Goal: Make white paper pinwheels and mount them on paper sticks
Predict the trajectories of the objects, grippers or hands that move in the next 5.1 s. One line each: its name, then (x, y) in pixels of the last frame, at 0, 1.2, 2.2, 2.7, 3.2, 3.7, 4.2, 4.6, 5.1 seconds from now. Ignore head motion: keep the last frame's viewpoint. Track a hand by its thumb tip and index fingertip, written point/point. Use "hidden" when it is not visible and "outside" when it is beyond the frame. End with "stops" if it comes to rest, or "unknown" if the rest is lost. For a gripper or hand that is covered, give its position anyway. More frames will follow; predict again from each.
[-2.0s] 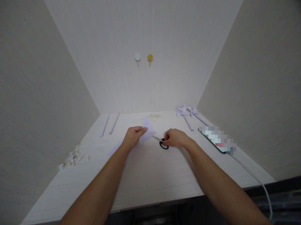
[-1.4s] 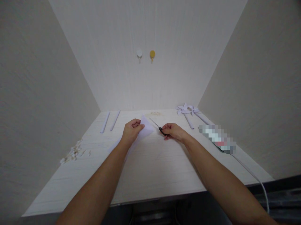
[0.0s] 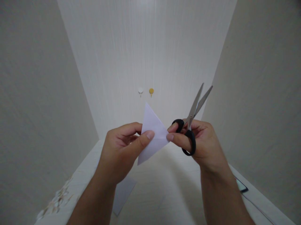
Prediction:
creased white paper square: (152, 134) (142, 129) (144, 133) (145, 133) (145, 133) (144, 134) (143, 135) (147, 136) (146, 136)
black-handled scissors: (189, 121) (177, 143) (170, 144) (169, 145) stops
left hand: (155, 133)/(154, 135) (150, 129)/(149, 132) (150, 127)/(146, 136) (150, 127)/(147, 135) (150, 126)/(147, 135) (150, 126)/(146, 135) (144, 122)/(138, 139) (148, 124)/(140, 142) (147, 124)/(139, 142)
right hand: (163, 138)/(168, 135) (167, 163)/(165, 153) (160, 167)/(174, 160) (159, 167)/(174, 161) (157, 165)/(175, 159) (157, 164)/(178, 159) (157, 165)/(177, 159) (153, 165)/(172, 159) (153, 166)/(172, 159)

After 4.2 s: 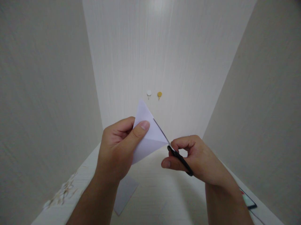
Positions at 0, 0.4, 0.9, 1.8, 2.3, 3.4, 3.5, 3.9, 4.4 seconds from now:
creased white paper square: (146, 135) (150, 136) (149, 137) (154, 142) (153, 141) (154, 147) (151, 141) (136, 167) (129, 213)
black-handled scissors: (171, 148) (170, 147) (170, 148) (171, 147) (170, 146) (168, 141) (166, 135) (163, 180) (162, 202)
left hand: (148, 123)/(140, 139) (151, 125)/(142, 142) (151, 125)/(141, 142) (158, 130)/(154, 145) (155, 128)/(153, 145) (162, 132)/(161, 146) (157, 130)/(155, 140) (136, 155)/(136, 161) (125, 192)/(128, 191)
right hand: (157, 168)/(179, 165) (154, 167)/(175, 163) (153, 168)/(174, 164) (155, 167)/(165, 162) (153, 165)/(167, 162) (154, 148)/(165, 155) (154, 142)/(163, 151) (163, 187)/(167, 185) (162, 206)/(165, 194)

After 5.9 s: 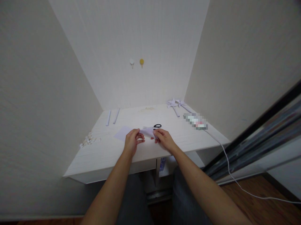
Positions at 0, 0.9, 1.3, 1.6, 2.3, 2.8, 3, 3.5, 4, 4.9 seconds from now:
creased white paper square: (147, 131) (150, 138) (155, 137) (156, 135) (153, 134) (152, 135) (155, 136) (154, 138) (153, 136) (148, 138)
left hand: (140, 129)/(140, 133) (149, 136)/(143, 129) (150, 136)/(153, 133) (149, 136)/(153, 133) (147, 137)/(152, 131) (153, 135)/(151, 138) (155, 136)/(152, 138) (156, 136)/(154, 139) (146, 137)/(145, 143) (142, 132)/(140, 130)
right hand: (153, 132)/(152, 135) (152, 137)/(151, 137) (154, 131)/(154, 130) (156, 128)/(155, 127) (157, 132)/(157, 126) (154, 134)/(156, 127) (154, 132)/(155, 131) (156, 128)/(155, 130) (158, 126)/(156, 128) (152, 135)/(153, 135)

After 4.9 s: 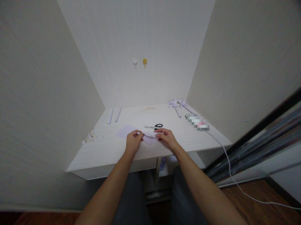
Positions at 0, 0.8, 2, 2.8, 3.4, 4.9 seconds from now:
creased white paper square: (149, 137) (152, 137) (156, 132) (148, 132) (141, 123) (137, 103)
left hand: (143, 131)/(142, 129) (148, 133)/(145, 138) (152, 128)/(150, 129) (148, 129)/(148, 131) (141, 121)/(141, 122) (137, 102)/(136, 106)
right hand: (154, 134)/(154, 134) (154, 136)/(154, 136) (160, 127)/(160, 127) (157, 130)/(156, 130) (156, 119)/(154, 120) (154, 125)/(155, 123)

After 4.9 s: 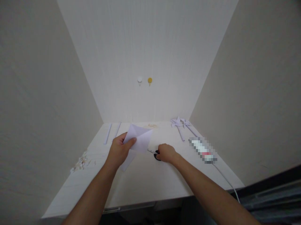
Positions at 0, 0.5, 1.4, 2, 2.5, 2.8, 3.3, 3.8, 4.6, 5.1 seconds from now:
creased white paper square: (139, 138) (137, 108) (126, 102) stops
black-handled scissors: (155, 153) (162, 131) (154, 126) (152, 128) stops
left hand: (138, 139)/(137, 139) (135, 110)/(133, 111) (124, 105)/(122, 105) (126, 105)/(123, 107) stops
right hand: (155, 155)/(156, 151) (158, 134)/(163, 137) (147, 133)/(153, 132) (144, 136)/(153, 133) stops

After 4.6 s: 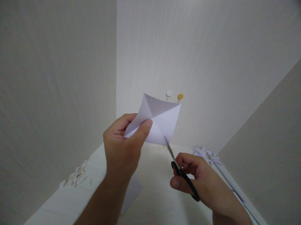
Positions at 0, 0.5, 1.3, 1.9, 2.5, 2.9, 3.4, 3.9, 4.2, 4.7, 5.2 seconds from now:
creased white paper square: (153, 118) (153, 118) (153, 118) (154, 119) (155, 119) (155, 119) (154, 120) (156, 121) (159, 123) (162, 124) (163, 126)
left hand: (150, 121)/(145, 123) (150, 120)/(146, 123) (150, 121)/(146, 123) (155, 123)/(149, 119) (154, 124)/(149, 120) (155, 124)/(149, 119) (155, 124)/(148, 118) (157, 124)/(151, 119) (160, 125)/(153, 121) (162, 127)/(154, 124) (163, 129)/(156, 125)
right hand: (164, 182)/(180, 178) (164, 185)/(180, 178) (164, 182)/(181, 178) (164, 185)/(183, 179) (164, 186)/(184, 179) (164, 186)/(186, 178) (165, 184)/(187, 179) (163, 184)/(185, 179) (164, 184)/(185, 178) (164, 182)/(183, 177) (163, 182)/(183, 176)

